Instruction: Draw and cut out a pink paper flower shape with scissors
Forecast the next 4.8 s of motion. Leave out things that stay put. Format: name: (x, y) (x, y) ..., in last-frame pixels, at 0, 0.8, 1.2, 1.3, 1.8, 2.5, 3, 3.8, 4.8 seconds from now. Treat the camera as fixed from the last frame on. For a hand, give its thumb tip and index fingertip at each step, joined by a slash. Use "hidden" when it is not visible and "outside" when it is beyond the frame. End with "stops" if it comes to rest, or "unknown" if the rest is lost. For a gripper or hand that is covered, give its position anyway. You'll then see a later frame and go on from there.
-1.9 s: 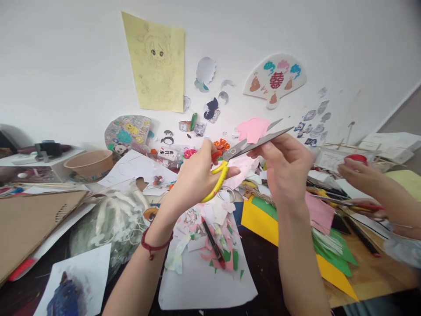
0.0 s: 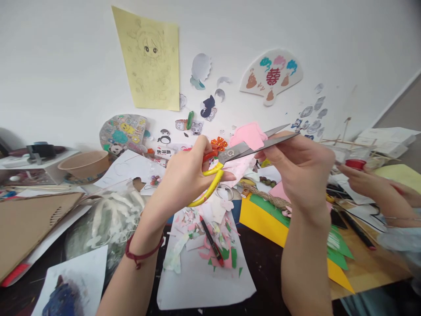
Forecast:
pink paper flower cutout: (249, 139) (250, 137) (250, 137) (250, 137) (251, 137) (251, 136) (250, 137) (250, 131) (253, 128)
right hand: (263, 146)/(261, 145) (263, 145)/(264, 144) (263, 144)/(264, 143) (262, 144)/(263, 144) (263, 146)/(266, 144) (263, 145)/(265, 145) (264, 144)/(264, 144) (265, 140)/(266, 138) (266, 137)/(269, 136)

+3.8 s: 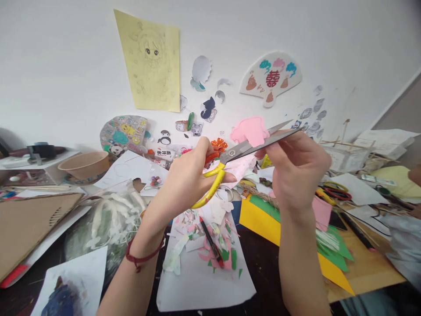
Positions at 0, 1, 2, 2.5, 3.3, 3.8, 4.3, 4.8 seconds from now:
pink paper flower cutout: (250, 133) (252, 130) (252, 132) (256, 126) (256, 125) (260, 123) (253, 123) (259, 121)

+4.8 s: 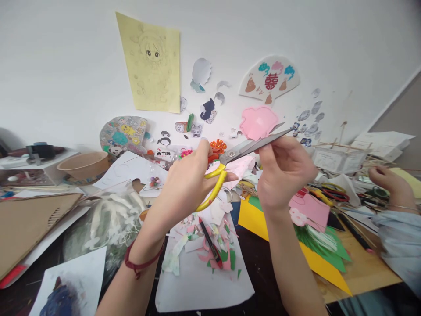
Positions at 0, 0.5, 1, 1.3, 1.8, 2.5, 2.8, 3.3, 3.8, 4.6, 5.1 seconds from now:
yellow and red handled scissors: (230, 155) (227, 156) (226, 155) (226, 166) (228, 171) (227, 169) stops
pink paper flower cutout: (258, 123) (247, 131) (255, 125) (252, 145) (259, 150) (262, 148) stops
left hand: (229, 170)/(207, 166) (228, 170)/(205, 163) (228, 169)/(204, 163) (223, 177)/(203, 168) (221, 181)/(206, 172) (223, 181)/(205, 169) (221, 185)/(205, 168) (223, 182)/(207, 167) (222, 183)/(207, 168) (222, 180)/(206, 170) (221, 179)/(206, 169)
right hand: (264, 144)/(265, 143) (260, 143)/(264, 141) (250, 147)/(250, 145) (295, 129)/(266, 144) (266, 149)/(269, 148) (270, 149)/(272, 147) (271, 149)/(273, 146) (272, 149)/(274, 147) (270, 149)/(271, 146) (270, 148)/(272, 145) (273, 148)/(275, 145)

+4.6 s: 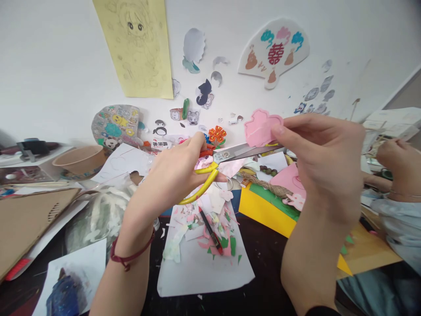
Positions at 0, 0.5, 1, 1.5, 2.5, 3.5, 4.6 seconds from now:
pink paper flower cutout: (262, 129) (265, 126) (268, 124) (270, 127) (273, 127) stops
left hand: (218, 169)/(200, 159) (217, 168)/(199, 157) (215, 168)/(199, 156) (217, 172)/(199, 159) (214, 171)/(198, 159) (216, 173)/(196, 161) (208, 168)/(191, 160)
right hand: (272, 129)/(274, 124) (276, 128)/(278, 124) (280, 128)/(282, 124) (281, 128)/(281, 127) (282, 132)/(288, 127) (283, 131)/(288, 124) (287, 134)/(289, 128)

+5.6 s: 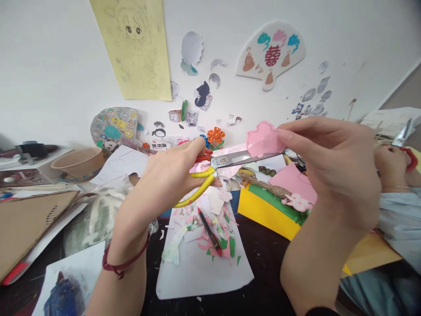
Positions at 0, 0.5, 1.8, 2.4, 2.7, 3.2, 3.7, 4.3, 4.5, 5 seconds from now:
yellow and red handled scissors: (222, 162) (224, 163) (219, 161) (220, 162) (220, 163) (221, 163) (219, 157) (203, 153) (205, 153) (205, 150)
pink paper flower cutout: (264, 140) (265, 143) (265, 135) (265, 137) (265, 138) (265, 139) (270, 130) (272, 121) (268, 122) (265, 120)
left hand: (212, 176)/(194, 163) (214, 176)/(199, 166) (211, 176)/(193, 165) (212, 177)/(193, 167) (213, 178)/(194, 168) (214, 180)/(193, 170) (211, 175)/(196, 158) (194, 172)/(185, 153) (193, 170)/(185, 152) (197, 168)/(185, 149)
right hand: (278, 137)/(278, 132) (278, 137)/(278, 132) (281, 133)/(280, 127) (281, 134)/(280, 129) (281, 134)/(280, 129) (281, 135)/(281, 128) (286, 128)/(287, 124) (289, 122)/(291, 118) (286, 122)/(286, 120) (282, 121)/(285, 116)

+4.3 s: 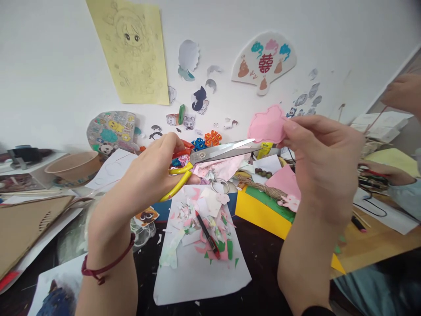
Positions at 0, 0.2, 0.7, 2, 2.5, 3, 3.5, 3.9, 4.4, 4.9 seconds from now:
yellow and red handled scissors: (202, 156) (204, 156) (203, 153) (216, 147) (217, 147) (217, 147) (217, 146) (218, 147) (214, 147) (218, 149)
pink paper flower cutout: (267, 126) (263, 126) (260, 124) (253, 111) (241, 128) (243, 128) (242, 127) (246, 120) (254, 113) (262, 112)
left hand: (193, 175)/(184, 156) (192, 173)/(184, 155) (196, 170)/(184, 152) (219, 167)/(197, 156) (221, 167)/(197, 155) (220, 166)/(196, 152) (215, 165)/(196, 149) (218, 167)/(197, 150) (218, 170)/(194, 148) (223, 173)/(198, 152)
right hand: (283, 126)/(284, 123) (280, 126)/(280, 124) (276, 125)/(279, 121) (261, 133)/(267, 121) (259, 133)/(260, 128) (253, 137)/(253, 132) (245, 146)/(250, 134) (248, 143)/(249, 138) (254, 139)/(256, 133) (258, 137)/(260, 136)

